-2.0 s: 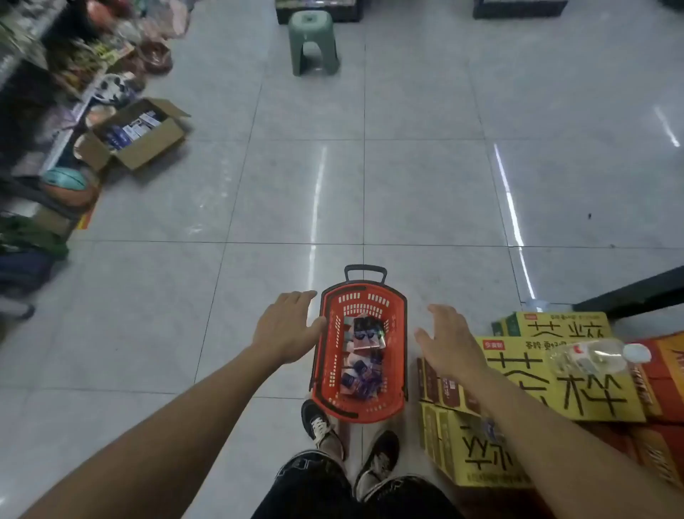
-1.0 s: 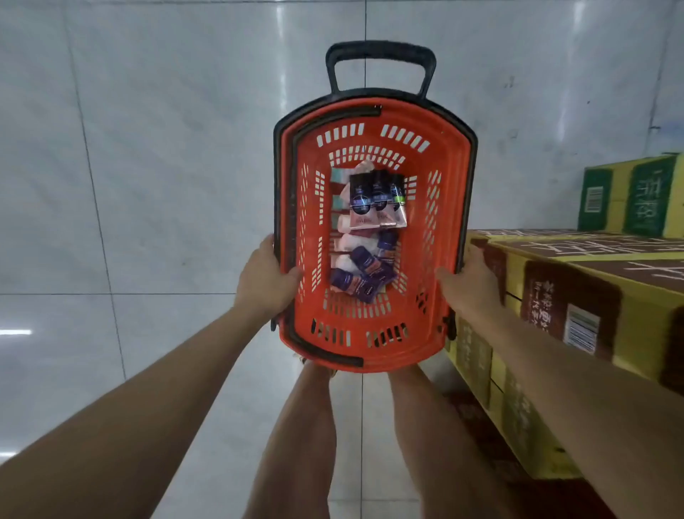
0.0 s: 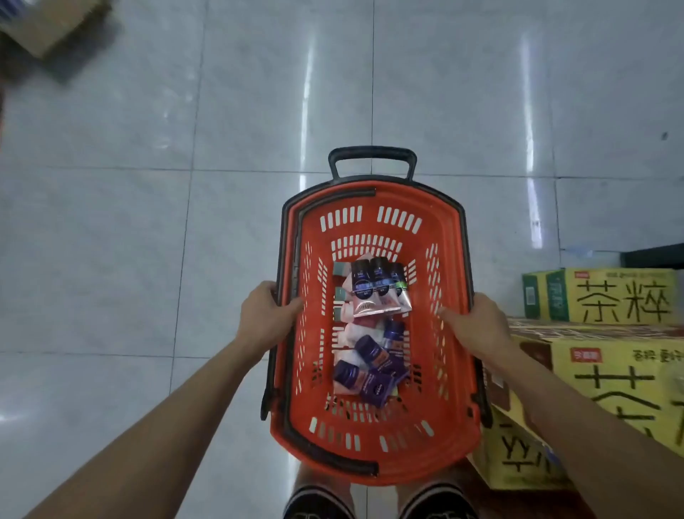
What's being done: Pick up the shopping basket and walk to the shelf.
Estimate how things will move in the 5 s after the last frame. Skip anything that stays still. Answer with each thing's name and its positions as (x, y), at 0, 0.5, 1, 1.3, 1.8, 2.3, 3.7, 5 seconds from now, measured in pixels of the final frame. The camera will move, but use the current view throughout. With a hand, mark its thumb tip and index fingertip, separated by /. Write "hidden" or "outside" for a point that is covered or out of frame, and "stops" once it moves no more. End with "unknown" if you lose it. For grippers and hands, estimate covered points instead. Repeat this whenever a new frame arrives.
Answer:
red shopping basket: (374, 330) (364, 347) (379, 270) (416, 147) outside outside outside outside
left hand: (307, 293)/(288, 292) (202, 244)/(181, 245) (177, 116)/(163, 145) outside/(242, 17) outside outside outside outside
right hand: (436, 305)/(454, 304) (501, 289)/(541, 276) (540, 175)/(568, 179) (561, 36)/(578, 55) outside outside outside outside

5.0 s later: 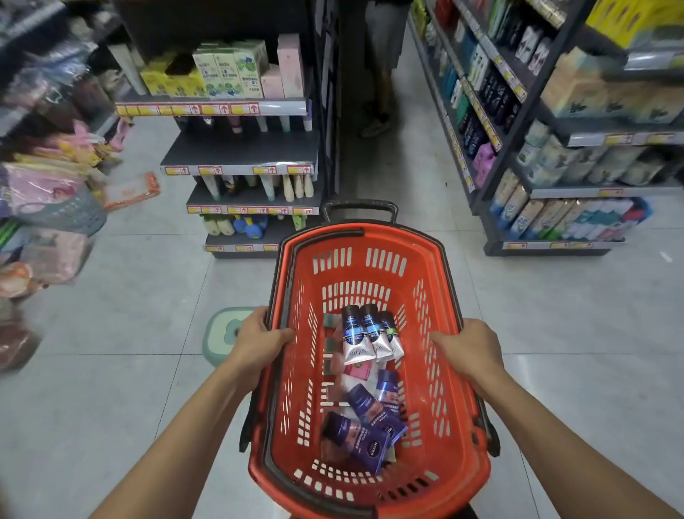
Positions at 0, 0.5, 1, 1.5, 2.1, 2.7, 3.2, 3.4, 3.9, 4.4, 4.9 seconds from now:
red shopping basket: (367, 372) (380, 272) (342, 223) (288, 195) (251, 191) (252, 232) (260, 253) (257, 255) stops
left hand: (298, 325)/(285, 314) (320, 237)/(306, 233) (286, 203)/(274, 204) (235, 187)/(223, 198) (219, 193)/(210, 206) (230, 231)/(225, 242) (247, 258)/(243, 263) (246, 262)/(241, 266) (238, 258)/(235, 261) (213, 218)/(215, 226) (179, 187)/(171, 199)
right hand: (429, 326)/(441, 332) (420, 219)/(433, 225) (365, 174)/(378, 178) (291, 150)/(306, 155) (242, 150)/(247, 148) (245, 204)/(250, 203) (259, 228)/(257, 227) (259, 230)/(256, 229) (250, 230)/(255, 226) (239, 214)/(241, 214) (207, 180)/(212, 183)

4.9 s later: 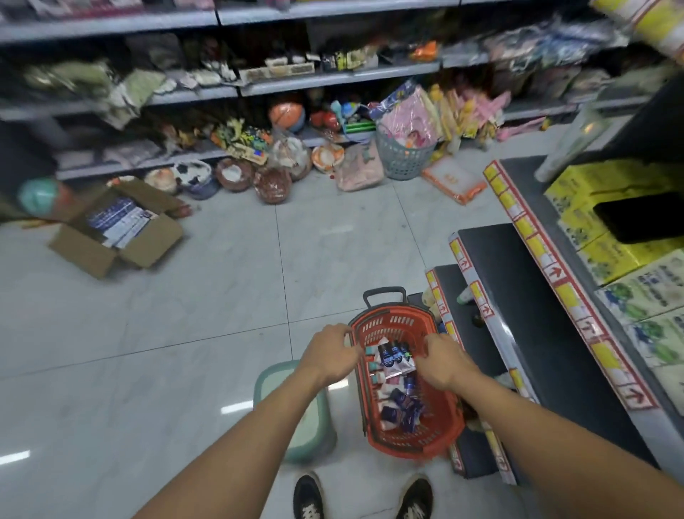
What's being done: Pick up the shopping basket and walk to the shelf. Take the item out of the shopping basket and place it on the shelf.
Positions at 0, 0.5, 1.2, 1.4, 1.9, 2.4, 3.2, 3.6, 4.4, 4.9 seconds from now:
left hand: (366, 343)/(354, 328) (352, 338)/(342, 313) (486, 308)/(469, 300) (514, 313)/(504, 309) (498, 300)/(487, 298) (469, 295)/(467, 296) (413, 352)/(411, 352) (400, 352)/(402, 352) (406, 344)/(410, 349) (402, 349)/(411, 350)
right hand: (416, 357)/(424, 357) (406, 354)/(415, 362) (512, 346)/(524, 348) (529, 362)/(541, 355) (513, 357)/(530, 364) (481, 358)/(498, 372) (409, 399)/(414, 403) (397, 388)/(406, 397) (398, 402)/(399, 403) unknown

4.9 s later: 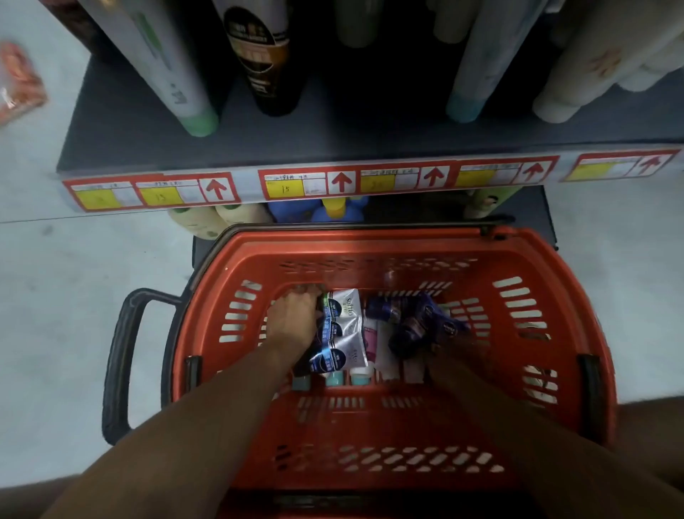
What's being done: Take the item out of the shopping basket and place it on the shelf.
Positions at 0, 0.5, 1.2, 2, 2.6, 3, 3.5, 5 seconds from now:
silver and black Softto tube with green label: (338, 305) (333, 310) (325, 288) hidden hidden hidden hidden hidden
blue Nivea tube: (447, 326) (446, 335) (468, 296) hidden hidden hidden hidden hidden
left hand: (311, 308)/(316, 288) (325, 328)/(311, 297) (352, 318)/(289, 292) unknown

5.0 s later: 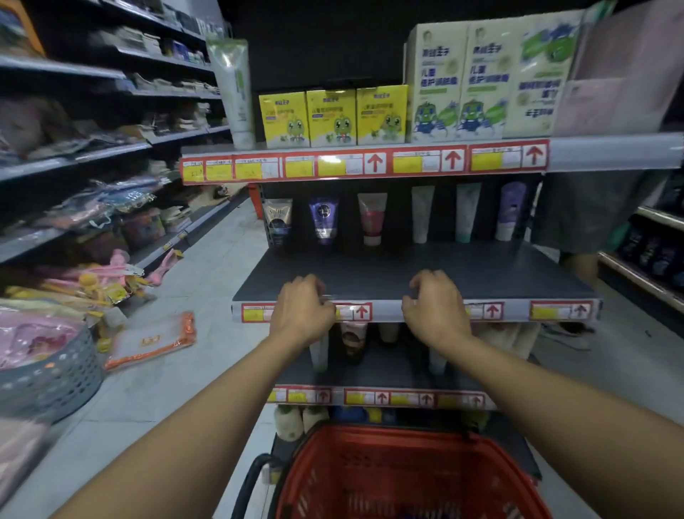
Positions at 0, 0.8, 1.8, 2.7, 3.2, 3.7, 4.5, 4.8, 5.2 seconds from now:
silver and black Softto tube with blue label: outside outside outside (376, 500) (386, 460) (382, 423) (349, 317) (333, 273) (311, 243)
blue Nivea tube: outside outside outside outside (446, 477) (450, 433) (406, 319) (391, 272) (367, 246)
left hand: (326, 304)/(323, 292) (385, 445)/(383, 432) outside outside/(358, 505) (397, 493)/(370, 465) (400, 446)/(367, 419) (370, 338)/(332, 313) (351, 293)/(315, 269) (327, 261)/(295, 245)
right hand: (409, 298)/(414, 287) (456, 449)/(461, 442) outside outside (431, 518)/(457, 506) (434, 470)/(459, 448) (388, 353)/(417, 327) (374, 305)/(404, 280) (352, 275)/(380, 255)

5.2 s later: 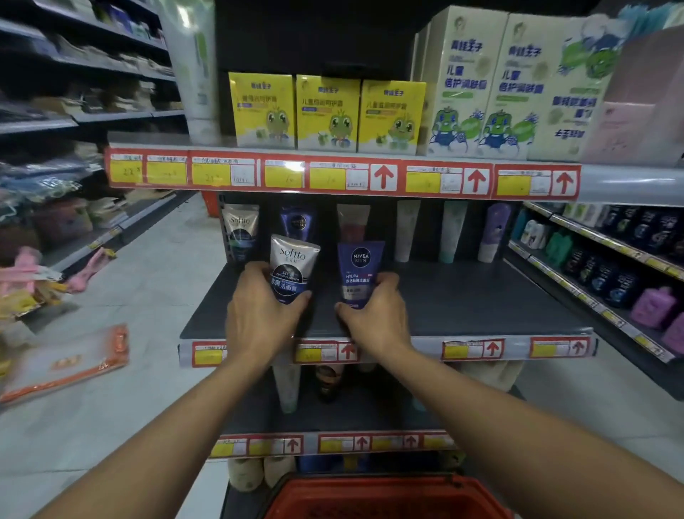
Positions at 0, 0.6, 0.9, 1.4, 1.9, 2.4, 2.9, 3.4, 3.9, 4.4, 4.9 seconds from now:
silver and black Softto tube with blue label: (291, 269) (264, 267) (246, 253) (240, 243) (239, 245) (239, 242) (239, 242) (239, 242) (239, 242) hidden hidden
blue Nivea tube: (359, 273) (326, 268) (303, 253) (297, 244) (297, 245) (297, 242) (297, 242) (297, 242) (297, 242) hidden hidden
left hand: (309, 290)/(269, 267) (286, 294)/(249, 283) (270, 280)/(231, 269) (262, 268)/(226, 260) (260, 269)/(227, 260) (266, 288)/(236, 273) (359, 335)/(333, 308) (444, 429)/(417, 400) (423, 513)/(400, 485) outside outside
right hand: (337, 306)/(371, 282) (309, 302)/(338, 285) (287, 288)/(312, 270) (284, 276)/(304, 260) (285, 278)/(308, 262) (316, 292)/(336, 276) (405, 342)/(418, 328) (484, 434)/(494, 410) (470, 518)/(479, 497) outside outside

